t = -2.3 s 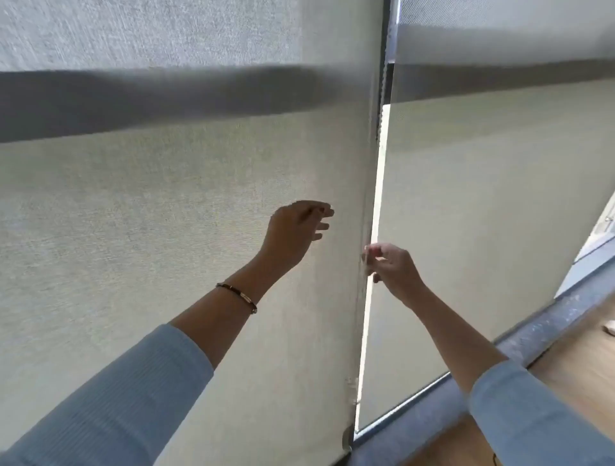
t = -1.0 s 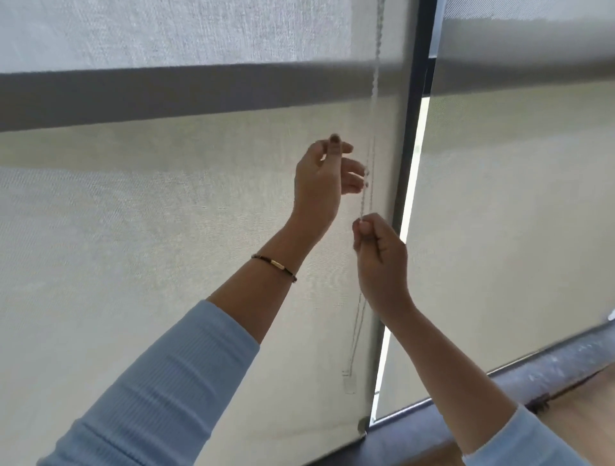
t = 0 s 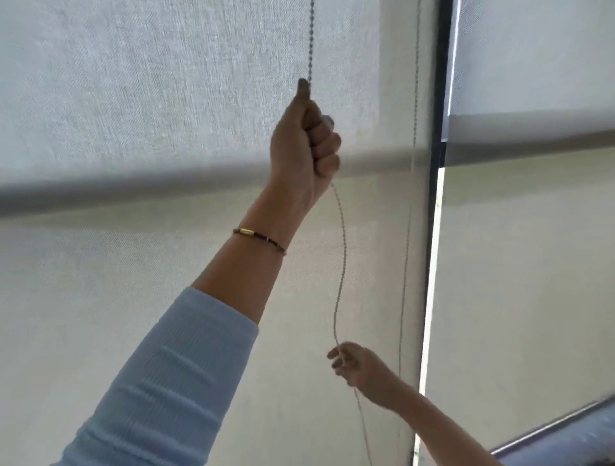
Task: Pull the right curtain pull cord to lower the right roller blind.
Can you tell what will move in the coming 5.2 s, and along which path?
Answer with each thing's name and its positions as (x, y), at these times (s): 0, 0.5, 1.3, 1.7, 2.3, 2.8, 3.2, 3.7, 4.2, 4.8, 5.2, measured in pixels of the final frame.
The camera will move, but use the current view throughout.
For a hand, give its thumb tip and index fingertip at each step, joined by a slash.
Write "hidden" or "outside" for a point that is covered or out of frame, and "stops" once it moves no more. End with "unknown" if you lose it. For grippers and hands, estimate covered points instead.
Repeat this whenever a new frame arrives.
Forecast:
white beaded pull cord: (332, 184) (332, 169) (312, 175) (305, 198) (316, 206) (328, 190) (292, 214) (293, 217) (300, 209) (319, 204) (323, 227)
wide beige roller blind: (202, 221) (209, 191) (195, 194) (195, 189) (192, 202) (187, 193) (174, 159) (177, 150) (173, 123) (164, 88) (164, 84)
left hand: (312, 93)/(297, 132) (325, 185)/(318, 229) (256, 137)/(307, 156) (302, 73)/(294, 116) (317, 267)/(305, 302) (273, 245)/(305, 268) (284, 38)/(306, 91) (266, 98)/(258, 149) (301, 227)/(290, 268) (317, 319)/(301, 359) (319, 344)/(311, 387)
right hand: (347, 375)/(330, 365) (353, 49)/(316, 46) (310, 205)/(302, 210) (311, 286)/(303, 292) (324, 39)/(297, 51) (329, 186)/(318, 196) (290, 323)/(283, 332) (307, 402)/(295, 394) (352, 101)/(316, 102) (322, 101)/(311, 103) (323, 164)/(312, 162)

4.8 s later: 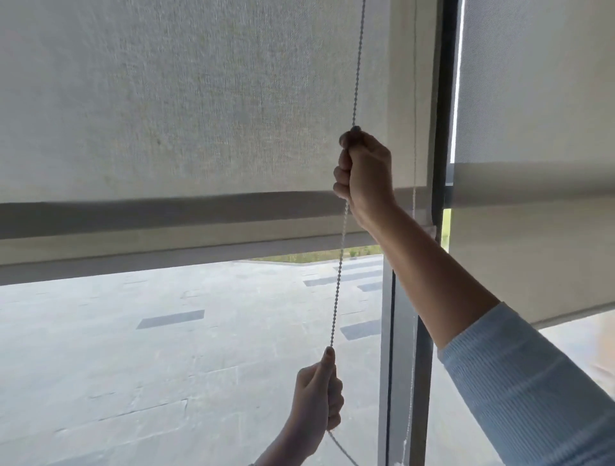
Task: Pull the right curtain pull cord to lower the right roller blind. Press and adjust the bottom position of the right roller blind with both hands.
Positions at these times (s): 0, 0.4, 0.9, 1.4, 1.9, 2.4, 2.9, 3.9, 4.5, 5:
white beaded pull cord: (343, 235) (345, 257) (350, 200) (345, 206) (338, 215) (318, 229) (319, 228) (452, 205) hidden hidden
wide beige roller blind: (216, 130) (218, 127) (228, 111) (243, 115) (237, 113) (229, 97) (230, 102) (209, 94) stops
left hand: (335, 347)/(317, 389) (337, 373)/(327, 419) (345, 77)/(373, 109) (347, 102)/(341, 132) (326, 86)/(324, 119) (323, 148)/(329, 174) (321, 126)/(326, 152) (227, 212)/(202, 165) outside unknown
right hand: (349, 147)/(342, 148) (347, 200)/(341, 198) (348, 217)/(345, 224) (346, 238)/(341, 240) (398, 209)/(407, 206) (405, 232)/(391, 241) (400, 247)/(396, 262) (274, 200)/(286, 167) outside unknown

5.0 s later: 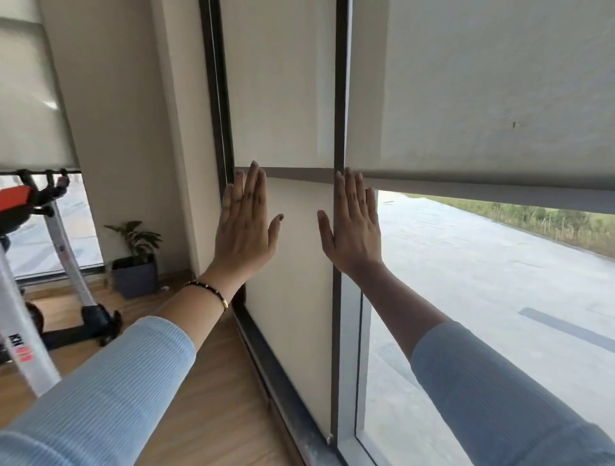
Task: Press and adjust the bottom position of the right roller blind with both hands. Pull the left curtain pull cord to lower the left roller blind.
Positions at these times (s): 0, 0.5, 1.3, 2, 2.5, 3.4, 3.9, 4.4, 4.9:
white beaded pull cord: (219, 115) (219, 115) (219, 115) (219, 115) (219, 115) (232, 185) (216, 188) (202, 186) (198, 186)
left hand: (278, 211)/(258, 170) (231, 208)/(216, 185) (189, 198)/(180, 182) (192, 191)/(185, 179) (198, 189)/(195, 180) (214, 192)/(218, 191) (204, 169)/(207, 174) (198, 171)/(197, 178) (187, 172)/(184, 179)
right hand: (324, 210)/(342, 175) (258, 207)/(268, 185) (208, 197)/(214, 184) (205, 192)/(210, 184) (213, 190)/(217, 184) (230, 203)/(226, 204) (208, 210)/(203, 210) (205, 210)/(199, 209) (210, 198)/(211, 199)

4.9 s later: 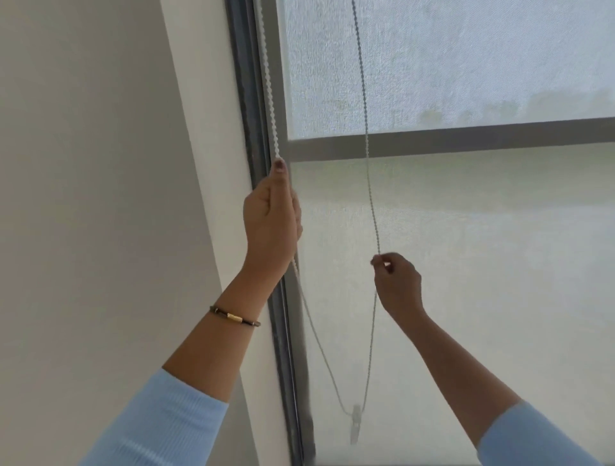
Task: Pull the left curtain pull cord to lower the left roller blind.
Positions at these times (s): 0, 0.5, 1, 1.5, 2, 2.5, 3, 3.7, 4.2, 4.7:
white beaded pull cord: (375, 226) (375, 225) (327, 236) (277, 245) (308, 246) (292, 199) (289, 223) (316, 215) (326, 215) (313, 219)
beige roller blind: (452, 231) (471, 231) (479, 236) (474, 233) (465, 220) (455, 209) (452, 192) (447, 174) (447, 158) (453, 138)
left hand: (279, 164)/(280, 209) (271, 176)/(280, 186) (298, 34)/(347, 76) (261, 128)/(264, 180) (314, 285)/(308, 321) (274, 245)/(301, 263) (258, 1)/(268, 53) (325, 244)/(319, 286) (335, 337)/(329, 382) (293, 154)/(326, 179)
right hand: (379, 258)/(372, 262) (372, 255)/(364, 268) (329, 320)/(332, 343) (331, 390)/(331, 403) (313, 154)/(284, 159) (296, 177)/(284, 199) (298, 317)/(300, 336) (338, 144)/(303, 148) (324, 174)/(327, 212) (321, 300)/(323, 335)

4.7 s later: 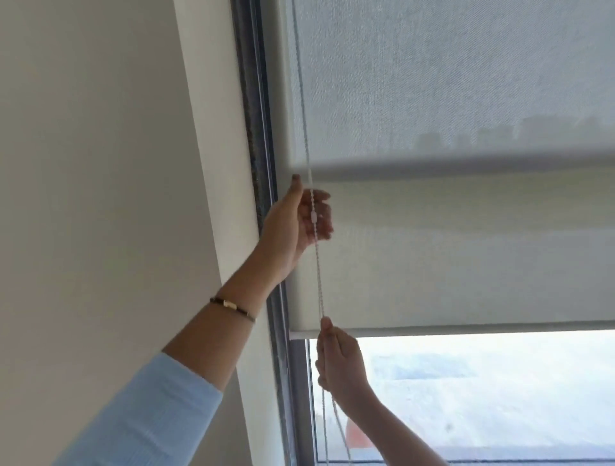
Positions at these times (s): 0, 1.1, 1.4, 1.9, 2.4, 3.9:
white beaded pull cord: (316, 240) (334, 240) (330, 240) (338, 235) (340, 212) (320, 184)
beige roller blind: (447, 165) (459, 144) (461, 128) (473, 113) (511, 72) (520, 36)
left hand: (298, 180)/(328, 203) (345, 327)/(364, 355) (345, 400)/(353, 422) (362, 416)/(381, 401) (329, 62)/(365, 98) (324, 181)/(324, 229)
right hand: (323, 320)/(326, 355) (346, 193)/(326, 195) (327, 142)/(307, 151) (344, 114)/(338, 131) (347, 251)/(340, 262) (343, 314)/(340, 337)

